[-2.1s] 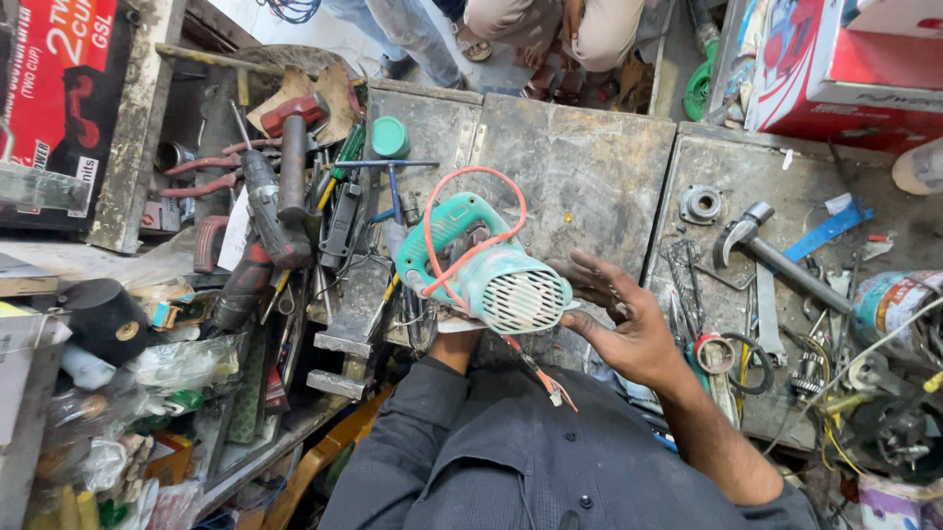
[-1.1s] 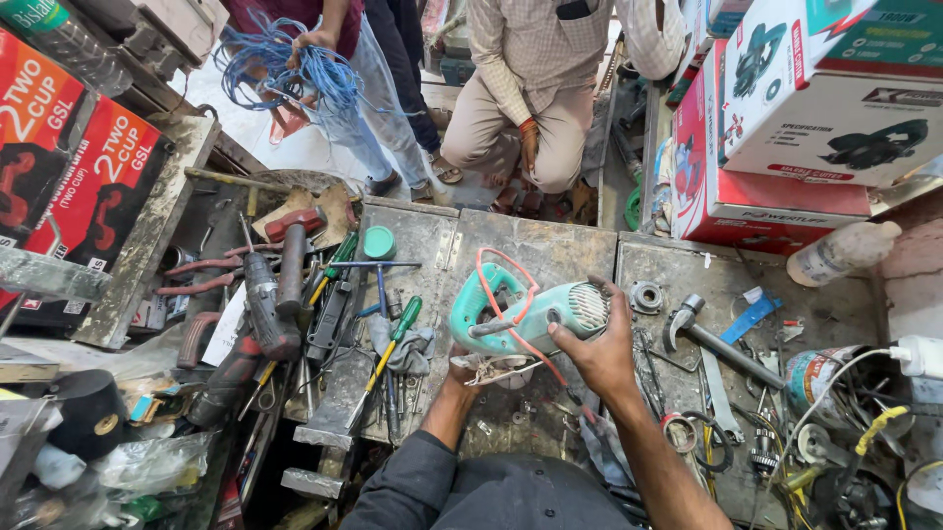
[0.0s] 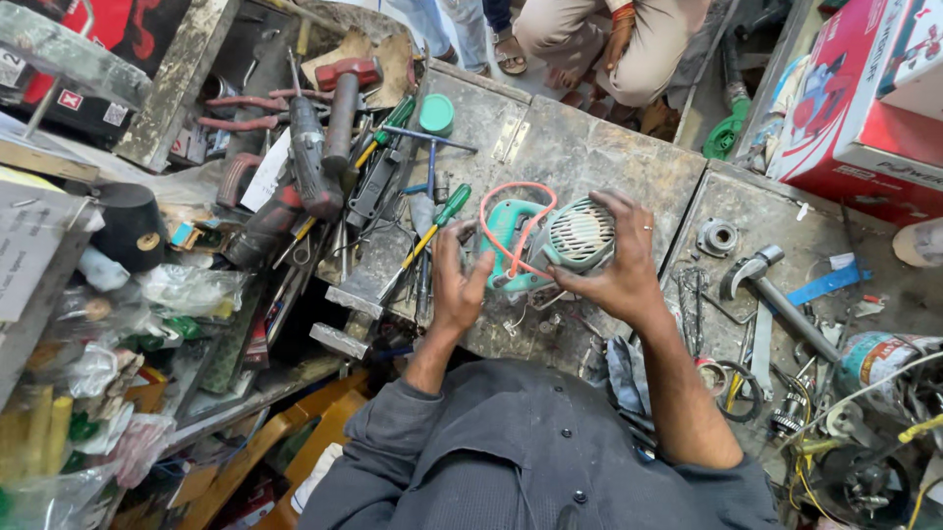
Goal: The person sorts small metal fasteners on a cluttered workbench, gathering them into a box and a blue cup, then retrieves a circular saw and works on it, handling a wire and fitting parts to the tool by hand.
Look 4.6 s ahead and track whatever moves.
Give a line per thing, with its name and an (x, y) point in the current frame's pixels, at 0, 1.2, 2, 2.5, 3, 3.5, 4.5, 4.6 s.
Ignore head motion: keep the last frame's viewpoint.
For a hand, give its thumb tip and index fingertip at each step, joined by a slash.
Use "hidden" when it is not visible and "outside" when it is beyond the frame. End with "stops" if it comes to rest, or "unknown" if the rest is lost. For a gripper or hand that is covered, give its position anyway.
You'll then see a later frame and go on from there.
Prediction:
orange power cord: (501, 188) (392, 229) (355, 233) (358, 230) stops
left hand: (488, 254)/(477, 227) (404, 257)/(395, 245) (444, 328)/(437, 286) (534, 295)/(538, 288) (532, 301)/(529, 292) (514, 320)/(510, 311) (507, 343)/(509, 335) (511, 342)/(512, 336)
right hand: (558, 272)/(596, 194) (562, 319)/(570, 299) (568, 307)/(576, 286) (574, 308)/(577, 283) (572, 316)/(576, 285) (568, 318)/(577, 286) stops

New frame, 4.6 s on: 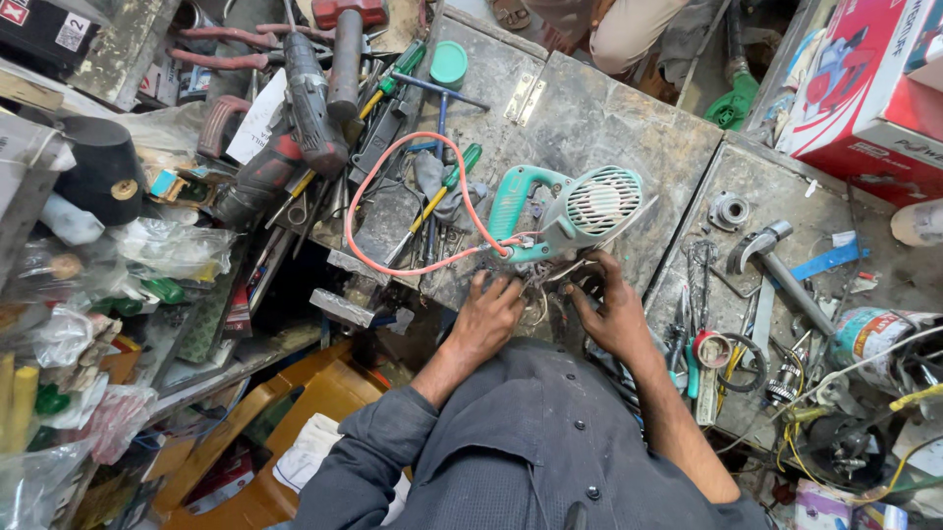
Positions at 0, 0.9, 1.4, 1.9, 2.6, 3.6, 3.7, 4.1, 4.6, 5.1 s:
teal circular saw: (575, 213) (575, 213) (575, 213) (575, 213) (573, 219) (555, 227) (553, 223) (564, 230) (569, 237) (581, 240)
orange power cord: (359, 188) (360, 192) (306, 170) (452, 195) stops
left hand: (513, 312)/(515, 306) (487, 275)/(485, 251) (369, 250)/(372, 241) (528, 250)/(533, 215) (629, 200)/(632, 171) (612, 196)/(605, 163) (615, 191)/(605, 158) (613, 238)/(603, 152) (602, 248)/(599, 152) (601, 253)/(599, 158)
right hand: (571, 290)/(592, 253) (571, 292)/(587, 252) (567, 292)/(584, 251) (586, 291)/(597, 255) (622, 304)/(631, 281) (569, 283)/(607, 217) (578, 279)/(609, 213) (598, 266)/(609, 204) (604, 260)/(610, 201) (623, 285)/(633, 253)

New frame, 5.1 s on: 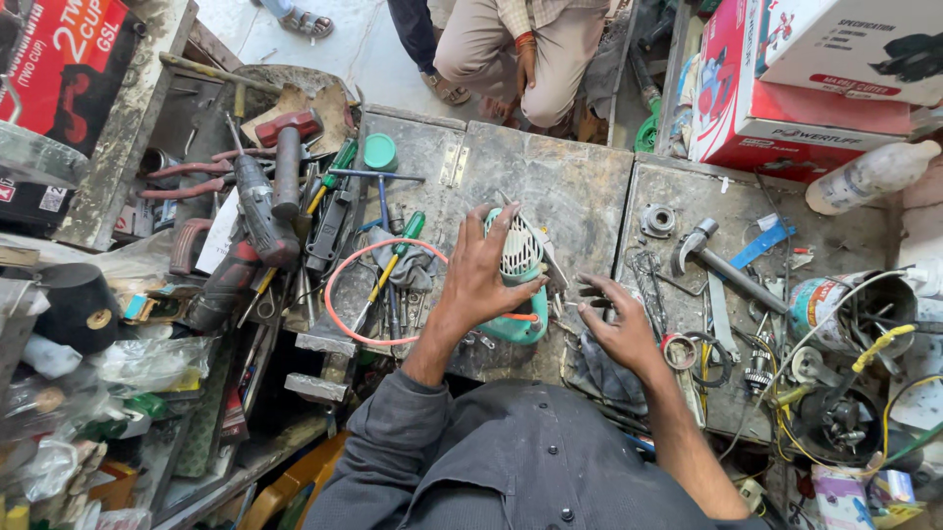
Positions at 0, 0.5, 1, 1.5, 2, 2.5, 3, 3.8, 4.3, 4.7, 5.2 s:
orange power cord: (333, 275) (333, 275) (336, 281) (365, 279) (374, 282) (375, 281) (394, 268) stops
left hand: (541, 284)/(513, 203) (489, 278)/(448, 213) (448, 347)/(451, 341) (498, 339)/(496, 322) (526, 338)/(529, 323) (536, 371)/(520, 350) (555, 373)/(526, 361) (556, 352)/(539, 326) (528, 324)/(524, 314) (512, 319)/(512, 305) (502, 303)/(498, 305)
right hand: (582, 308)/(583, 277) (609, 317)/(608, 295) (602, 310)/(598, 295) (550, 347)/(554, 313) (544, 327)/(544, 315) (532, 344)/(541, 347) (541, 344)/(545, 354) (560, 331)/(547, 327) (532, 339)/(536, 322) (522, 326)/(521, 308) (509, 326)/(515, 309)

